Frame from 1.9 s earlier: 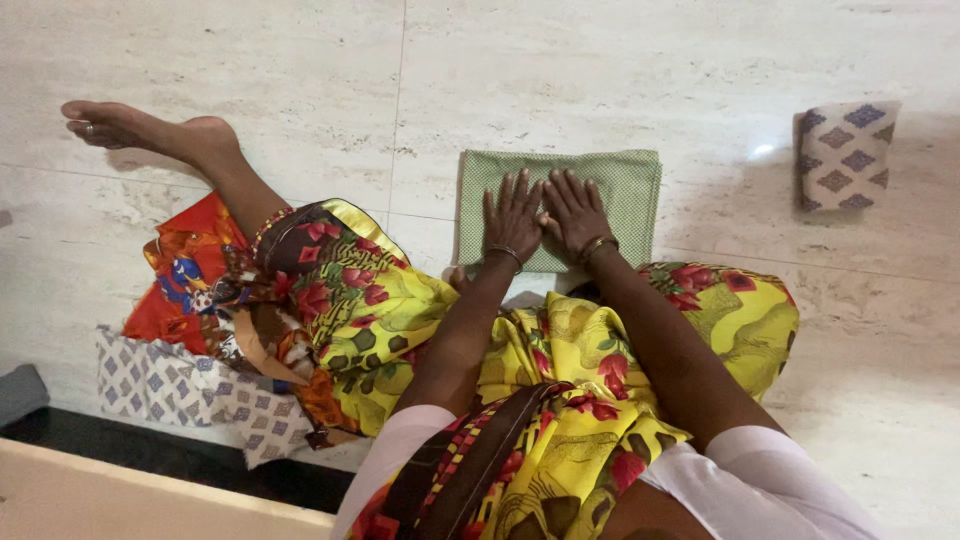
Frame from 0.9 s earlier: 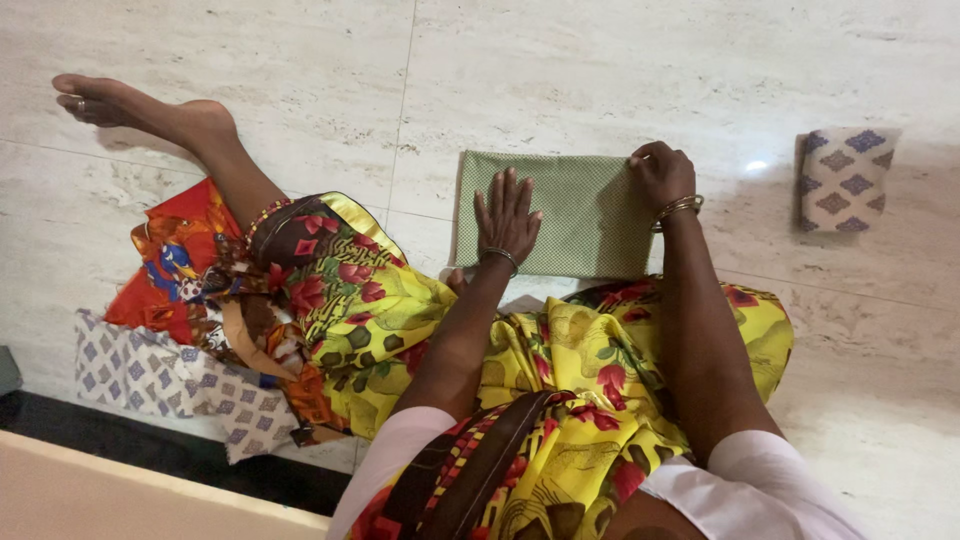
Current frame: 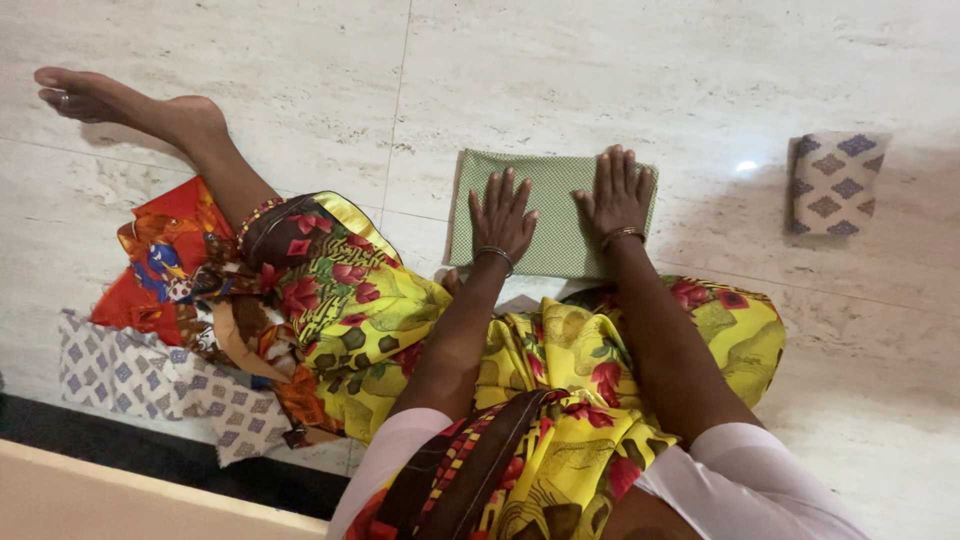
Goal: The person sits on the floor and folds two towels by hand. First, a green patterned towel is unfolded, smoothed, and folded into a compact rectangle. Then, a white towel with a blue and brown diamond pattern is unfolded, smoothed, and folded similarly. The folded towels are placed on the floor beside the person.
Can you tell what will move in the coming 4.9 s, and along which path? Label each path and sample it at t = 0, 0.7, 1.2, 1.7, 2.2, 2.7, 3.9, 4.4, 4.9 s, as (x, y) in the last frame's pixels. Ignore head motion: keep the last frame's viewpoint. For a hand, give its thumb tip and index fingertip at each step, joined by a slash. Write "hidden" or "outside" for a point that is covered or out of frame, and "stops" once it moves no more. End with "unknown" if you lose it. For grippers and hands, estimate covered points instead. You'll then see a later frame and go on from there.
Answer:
green patterned towel: (554, 214) (554, 214) (554, 214) (554, 214) (535, 202) (525, 198) (560, 192) (571, 193) (570, 192)
left hand: (534, 211)/(524, 177) (536, 221)/(532, 182) (562, 207)/(563, 171) (499, 171)/(480, 140) (460, 224)/(437, 213) (468, 198)/(457, 192) (560, 286)/(557, 267) (555, 284)/(558, 255) (559, 259)/(555, 253)
right hand: (577, 189)/(607, 152) (534, 232)/(542, 195) (584, 199)/(609, 168) (580, 201)/(606, 169) (579, 194)/(601, 168) (566, 211)/(570, 195) (577, 196)/(580, 195) (598, 207)/(601, 205) (600, 214)/(607, 206)

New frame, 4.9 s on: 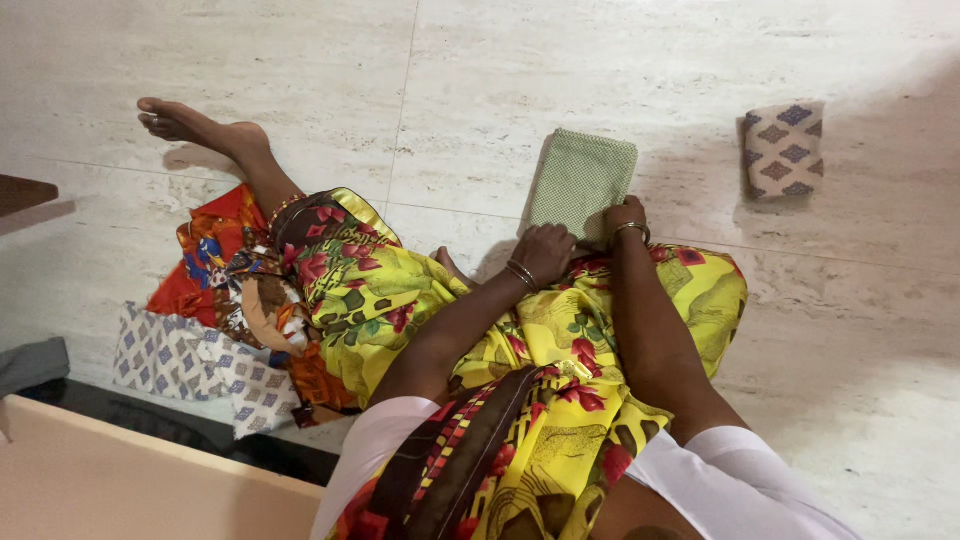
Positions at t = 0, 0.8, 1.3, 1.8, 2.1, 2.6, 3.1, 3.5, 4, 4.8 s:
green patterned towel: (581, 185) (584, 173) (577, 189) (591, 178) (604, 180) (594, 179) (580, 191) (579, 188) (582, 192) (592, 198)
left hand: (571, 252)/(567, 245) (572, 262)/(573, 221) (566, 264)/(575, 234) (531, 211)/(552, 185) (549, 219)/(573, 202) (551, 210)/(556, 195) (535, 189)/(533, 204) (556, 211)/(542, 171) (581, 240)/(575, 221) (562, 220)/(550, 187)
right hand: (611, 207)/(617, 199) (547, 199)/(559, 168) (588, 167)/(606, 138) (614, 234)/(606, 200) (595, 253)/(589, 210) (609, 227)/(612, 191) (611, 226)/(621, 186) (618, 212)/(620, 191) (608, 227)/(610, 212) (623, 208)/(621, 191)

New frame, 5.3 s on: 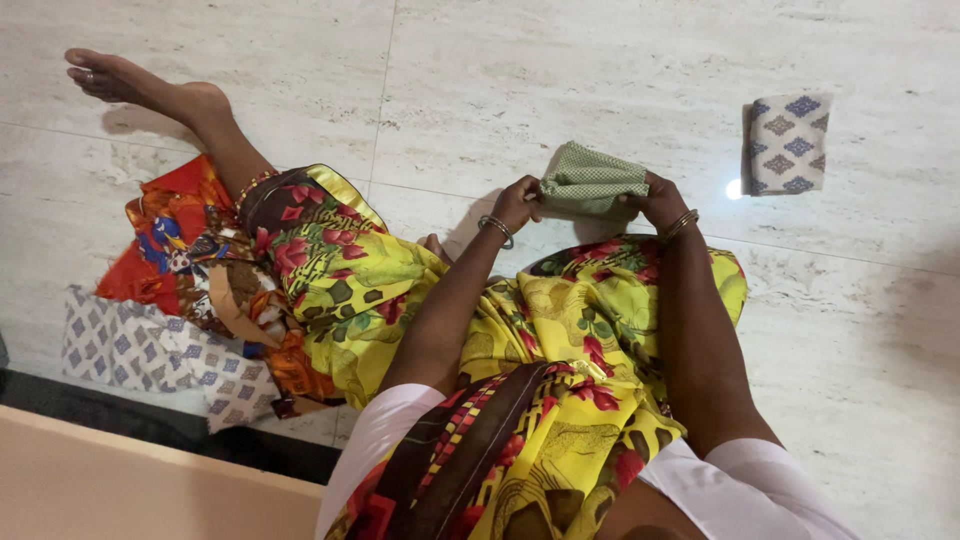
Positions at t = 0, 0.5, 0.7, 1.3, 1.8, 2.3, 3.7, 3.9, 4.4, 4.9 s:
green patterned towel: (593, 180) (587, 190) (589, 193) (590, 193) (587, 190) (584, 195) (563, 168) stops
left hand: (540, 204)/(543, 194) (539, 206)/(534, 193) (556, 191)/(537, 184) (557, 175)/(542, 182) (557, 176)/(542, 182) (555, 175)/(539, 178) (540, 211)/(548, 184) (544, 208)/(540, 178) (563, 202)/(549, 169) (556, 193)/(546, 166)
right hand: (621, 200)/(619, 179) (605, 214)/(611, 200) (613, 197)/(617, 203) (616, 187)/(633, 200) (596, 192)/(618, 153) (591, 204)/(617, 161) (582, 204)/(580, 173) (589, 193)/(588, 171) (584, 189)/(589, 180) (581, 194)/(581, 190)

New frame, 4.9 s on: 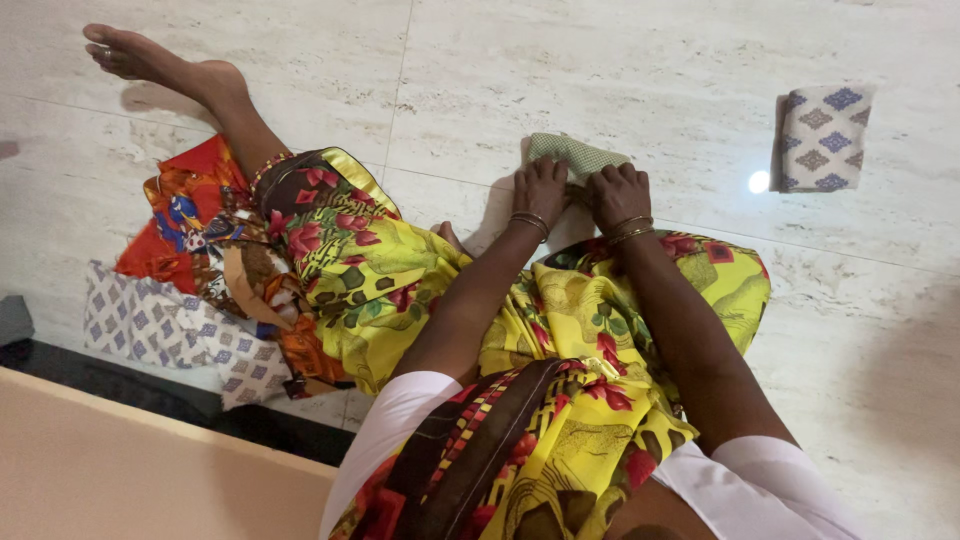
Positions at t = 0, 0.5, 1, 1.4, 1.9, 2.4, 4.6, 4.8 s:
green patterned towel: (578, 165) (574, 169) (574, 174) (568, 175) (575, 183) (698, 150) (719, 176) (721, 174)
white towel with blue and brown diamonds: (183, 330) (183, 330) (183, 330) (183, 330) (183, 330) (183, 330) (153, 333) (164, 323)
left hand: (569, 189)/(559, 161) (558, 203)/(555, 185) (581, 227)/(584, 183) (572, 231)/(571, 193) (564, 246)/(571, 205) (511, 223)/(503, 185) (281, 307)/(261, 316) (281, 332)/(237, 356)
right hand: (594, 190)/(595, 187) (591, 202)/(593, 190) (602, 187)/(603, 179) (570, 194)/(580, 155) (595, 189)/(614, 158) (710, 161)/(741, 158) (735, 183)/(736, 171) (739, 186)/(739, 174)

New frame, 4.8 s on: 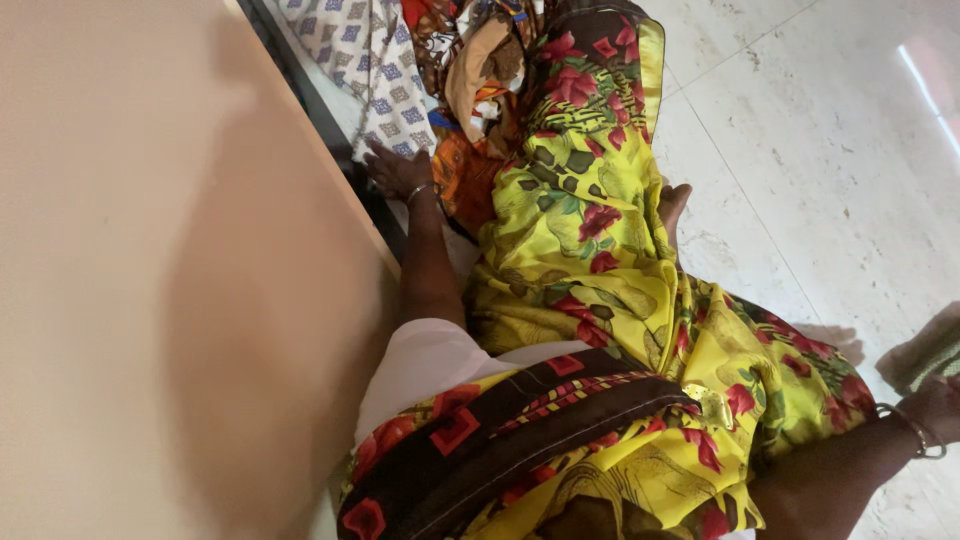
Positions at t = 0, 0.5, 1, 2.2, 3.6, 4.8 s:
green patterned towel: (933, 354) outside outside outside stops
white towel with blue and brown diamonds: (367, 67) (345, 30) outside (795, 211) (851, 280) (860, 284)
left hand: (423, 150)/(373, 139) (379, 39)/(368, 38) (807, 77)/(848, 27) (694, 251)/(695, 243) (754, 265)/(770, 241) (785, 285)/(801, 282)
right hand: (932, 376)/(944, 366) (926, 366)/(942, 354) (912, 355)/(923, 357) (758, 266)/(784, 246) (821, 329)/(849, 314) (784, 335)/(801, 324)

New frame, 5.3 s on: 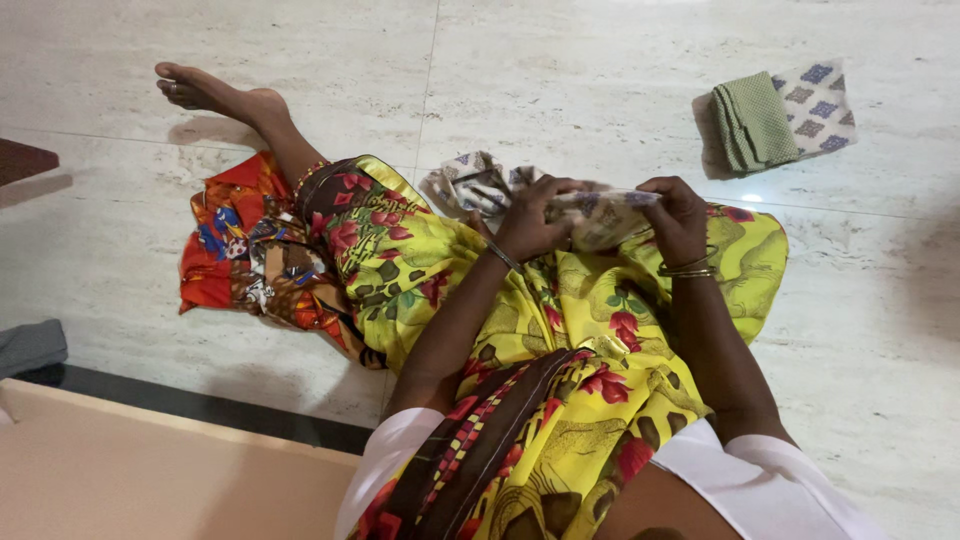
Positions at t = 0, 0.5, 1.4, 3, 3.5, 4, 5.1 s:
white towel with blue and brown diamonds: (540, 201) (531, 191) (567, 213) (563, 138) (584, 92) outside (579, 81)
left hand: (581, 218)/(578, 186) (581, 197)/(589, 190) (559, 253)/(567, 247) (221, 70)/(241, 72) outside (390, 20)/outside (549, 228)/(534, 185)
right hand: (639, 199)/(640, 191) (611, 216)/(615, 199) (657, 234)/(646, 218) (892, 13)/(885, 6) unknown

